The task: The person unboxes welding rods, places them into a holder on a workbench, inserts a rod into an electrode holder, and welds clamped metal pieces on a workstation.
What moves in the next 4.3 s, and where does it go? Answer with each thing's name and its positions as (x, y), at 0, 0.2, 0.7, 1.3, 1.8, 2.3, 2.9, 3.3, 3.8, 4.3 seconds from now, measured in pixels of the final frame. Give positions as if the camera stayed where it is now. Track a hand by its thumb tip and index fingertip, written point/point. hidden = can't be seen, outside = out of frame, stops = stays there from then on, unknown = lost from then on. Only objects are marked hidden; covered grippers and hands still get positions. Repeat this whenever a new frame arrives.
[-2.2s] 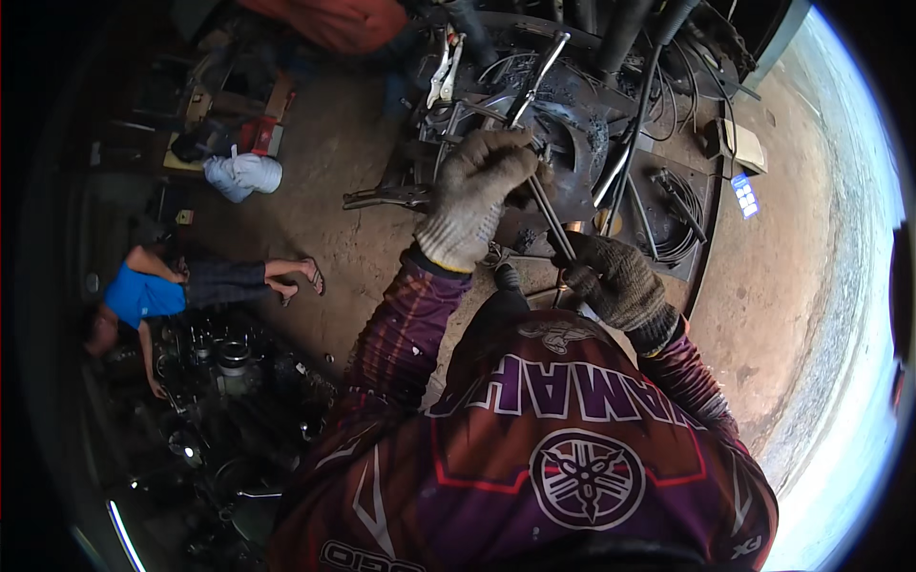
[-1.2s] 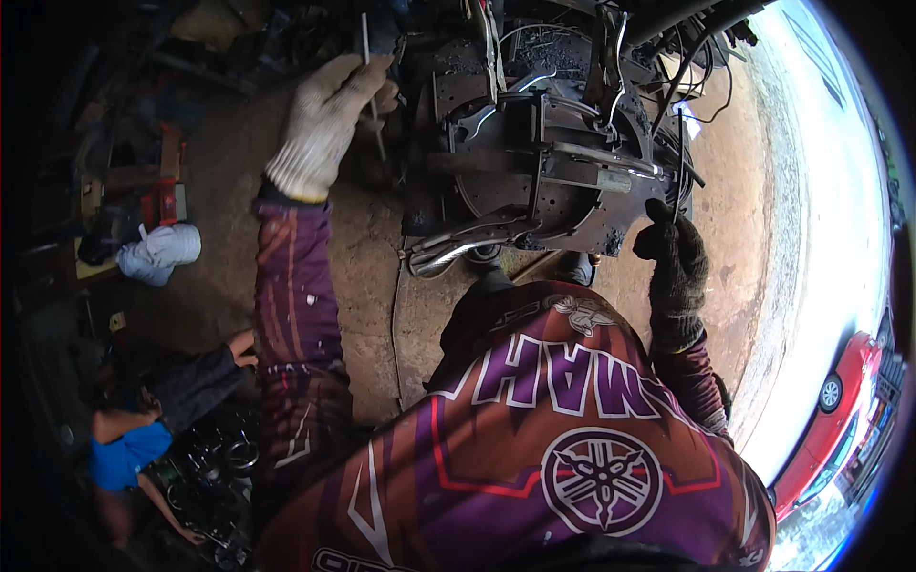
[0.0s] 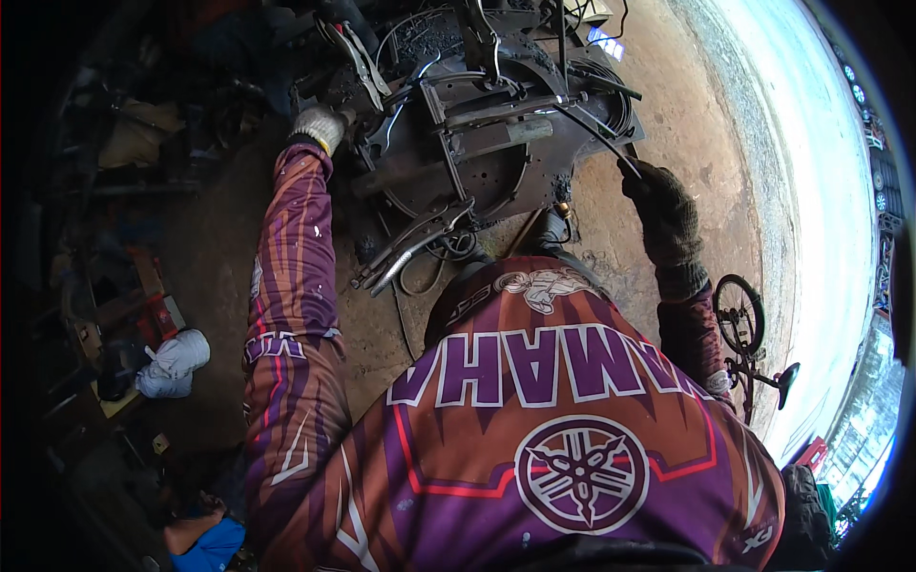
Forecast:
curved steel rod: (595, 136) (598, 152) (567, 231) (565, 153) (527, 132) (516, 130) (517, 123) (515, 126) (512, 126) (503, 129)
left hand: (352, 119)/(334, 118) (348, 108)/(326, 114) (577, 234)/(547, 204) (563, 218)/(550, 212) (529, 210)/(513, 189) (498, 238)/(491, 218) (484, 265)/(480, 252) (464, 246)/(461, 231) (509, 190)/(503, 173) (501, 191)/(492, 187)
right hand: (629, 186)/(626, 165) (635, 194)/(632, 173) (600, 222)/(580, 200) (570, 171)/(549, 181) (528, 143)/(513, 144) (514, 146)/(501, 145) (512, 145)/(505, 138) (513, 144)/(501, 142) (504, 147)/(496, 145) (500, 150)/(493, 152)

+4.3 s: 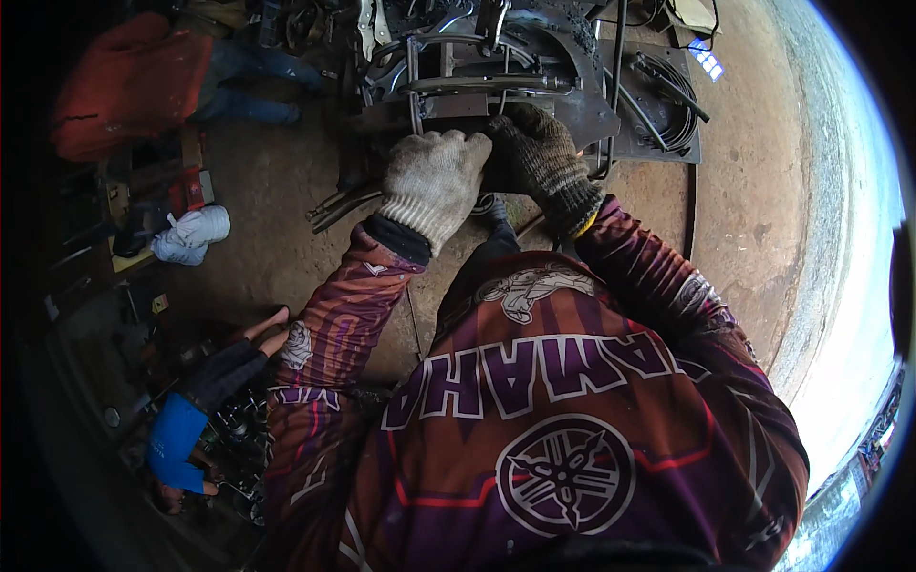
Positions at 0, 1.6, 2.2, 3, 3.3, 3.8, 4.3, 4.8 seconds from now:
curved steel rod: (502, 100) (476, 155) (473, 153) (477, 149) (481, 161) (469, 168) (462, 155) (524, 186)
left hand: (476, 165)/(469, 158) (494, 112)/(511, 111) (484, 120)/(492, 118) (485, 118)/(505, 121) (495, 119)/(518, 122) (477, 133)/(503, 136) (438, 117)/(486, 123) (536, 154)/(539, 148)
right hand: (489, 122)/(487, 122) (536, 229)/(533, 213) (469, 178)/(474, 163) (453, 178)/(457, 158) (529, 219)/(527, 198) (532, 228)/(530, 212) (521, 222)/(523, 206) (523, 207)/(529, 189)

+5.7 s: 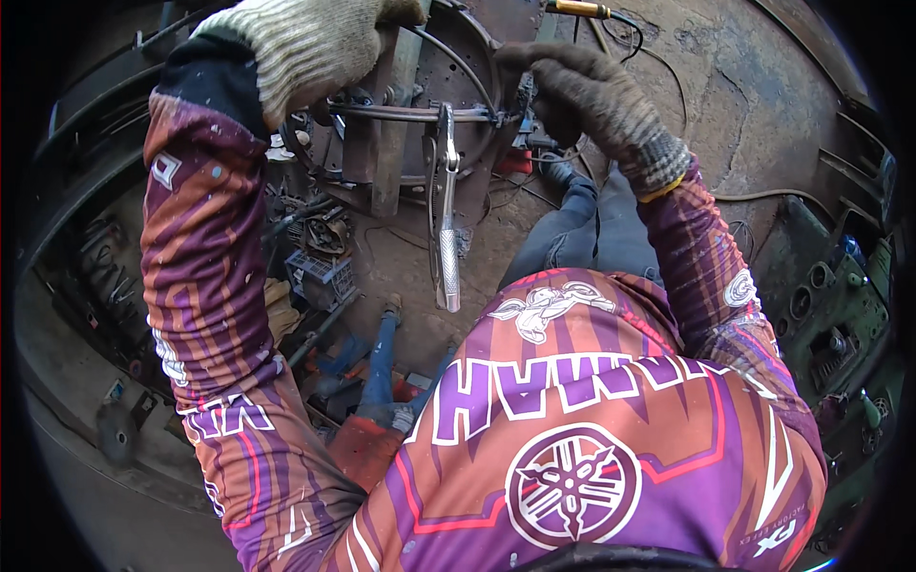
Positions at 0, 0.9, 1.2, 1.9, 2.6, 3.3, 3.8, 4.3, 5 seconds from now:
curved steel rod: (458, 61) (488, 55) (487, 43) (490, 64) (514, 75) (502, 87) (493, 91) (486, 97) (436, 71)
left hand: (384, 29)/(417, 11) (441, 12)/(445, 9) (431, 8)/outside (438, 44)/(426, 39) (450, 49)/(449, 25) (442, 64)/(443, 25) (429, 65)/(431, 39) (420, 69)/(430, 37) (345, 36)/(394, 5)
right hand: (541, 75)/(512, 67) (530, 90)/(515, 67) (510, 95)/(504, 79) (519, 104)/(511, 101) (533, 116)/(528, 103) (523, 128)/(515, 108) (517, 134)/(507, 110) (514, 139)/(503, 115) (495, 134)/(481, 113)

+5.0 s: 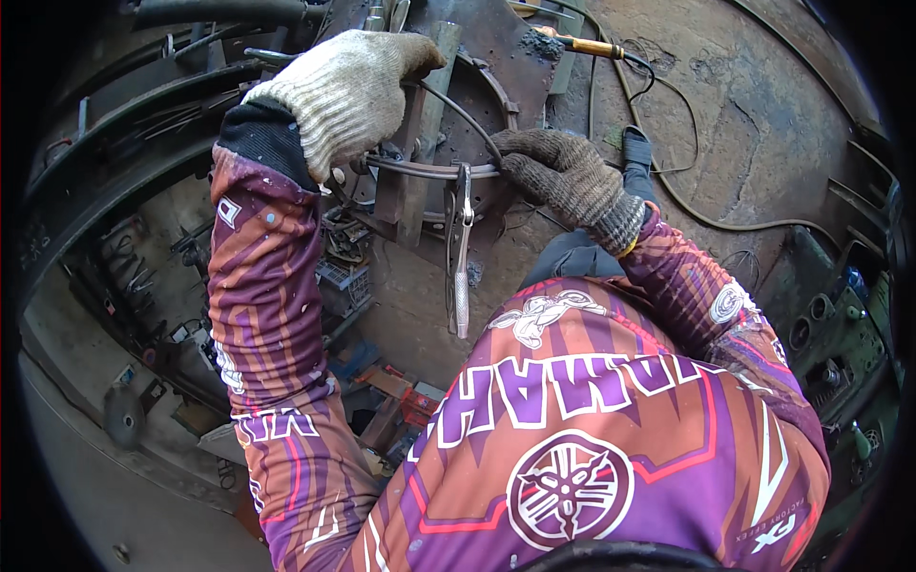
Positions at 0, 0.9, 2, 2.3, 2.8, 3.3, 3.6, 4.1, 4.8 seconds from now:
curved steel rod: (461, 112) (485, 120) (520, 118) (513, 117) (501, 116) (490, 116) (478, 108) (468, 114) (474, 131)
left hand: (388, 78)/(428, 53) (432, 93)/(455, 73) (477, 97)/(479, 80) (459, 122)/(459, 95) (447, 134)/(449, 107) (435, 90)/(449, 53) (410, 70)/(448, 39) (399, 92)/(429, 61) (390, 113)/(453, 85)
right hand: (507, 167)/(496, 148) (533, 153)/(519, 130) (565, 145)/(557, 121) (531, 168)/(528, 147) (518, 182)/(511, 161) (529, 167)/(517, 149) (521, 169)/(511, 147) (513, 172)/(502, 148) (568, 132)/(549, 116)

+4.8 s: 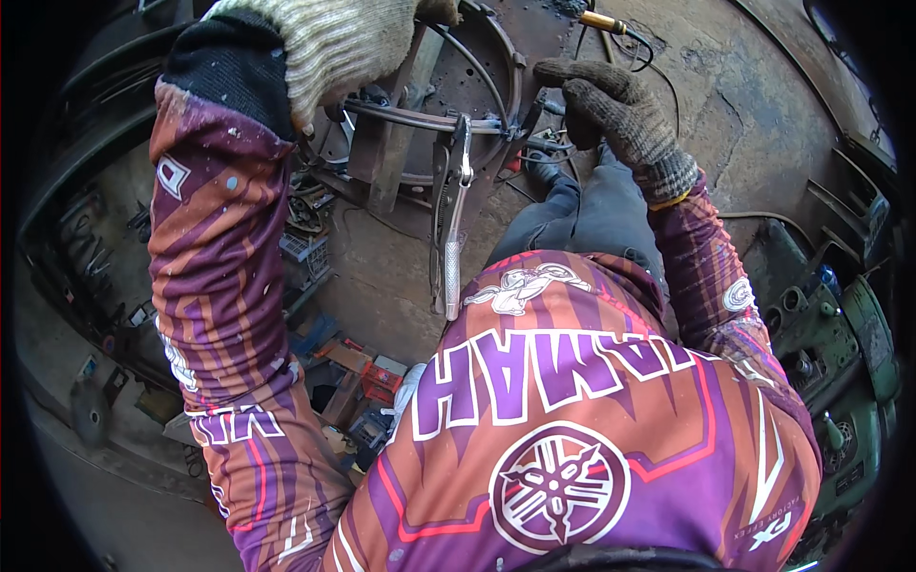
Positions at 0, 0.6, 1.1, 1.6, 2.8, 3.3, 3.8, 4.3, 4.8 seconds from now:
curved steel rod: (475, 64) (497, 68) (499, 62) (531, 53) (535, 67) (541, 72) (522, 71) (509, 81) hidden
left hand: (374, 32)/(452, 14) (406, 34)/(468, 11) (369, 42)/(428, 6) (427, 12)/outside (469, 28)/outside (503, 41)/(500, 4) (462, 55)/(448, 53) (450, 51)/(460, 43) (466, 107)/(448, 65)
right hand: (568, 89)/(546, 72) (569, 94)/(546, 79) (560, 58)/(544, 54) (683, 71)/(639, 52) (648, 45)/(612, 43) (572, 104)/(546, 73) (613, 96)/(586, 82) (652, 31)/(622, 20) unknown

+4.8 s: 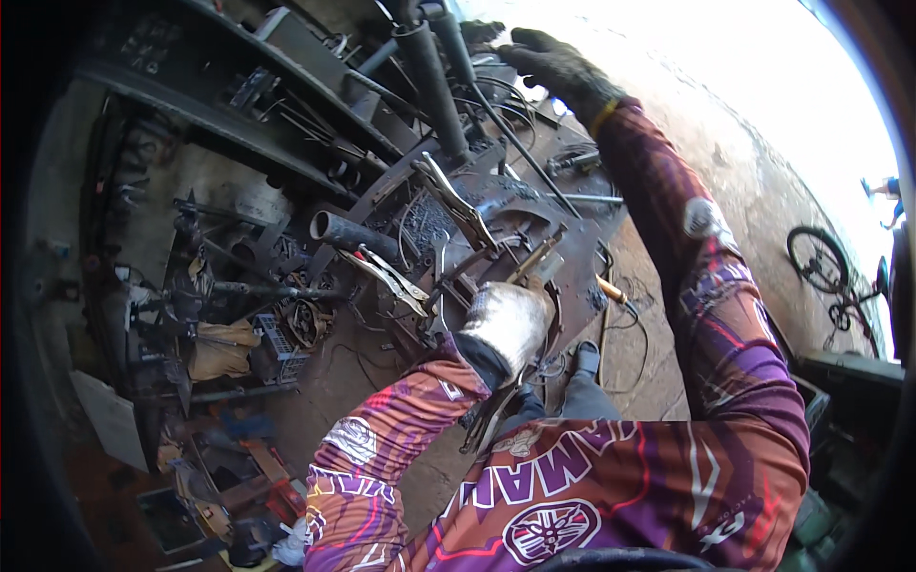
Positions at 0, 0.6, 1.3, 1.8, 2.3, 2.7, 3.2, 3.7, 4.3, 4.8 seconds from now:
black welding torch with hose: (449, 37) outside (682, 104) (658, 267) (651, 280) (641, 273) (639, 301) (718, 223) outside (419, 12)
left hand: (527, 309)/(527, 279) (528, 304)/(523, 296) (511, 296)/(511, 291) (519, 290)/(519, 287) (541, 295)/(535, 288) (533, 334)/(549, 317) (391, 391)/(392, 376) (403, 439)/(404, 428) (465, 497)/(462, 488) (496, 524)/(486, 513)
right hand: (498, 48)/(502, 37) (451, 29)/(462, 18) (697, 115)/(651, 108) (704, 282)/(638, 276) (684, 314)/(633, 292) (665, 312)/(621, 287) (647, 347)/(625, 314) (695, 240)/(706, 238) outside/(576, 4) (406, 11)/outside

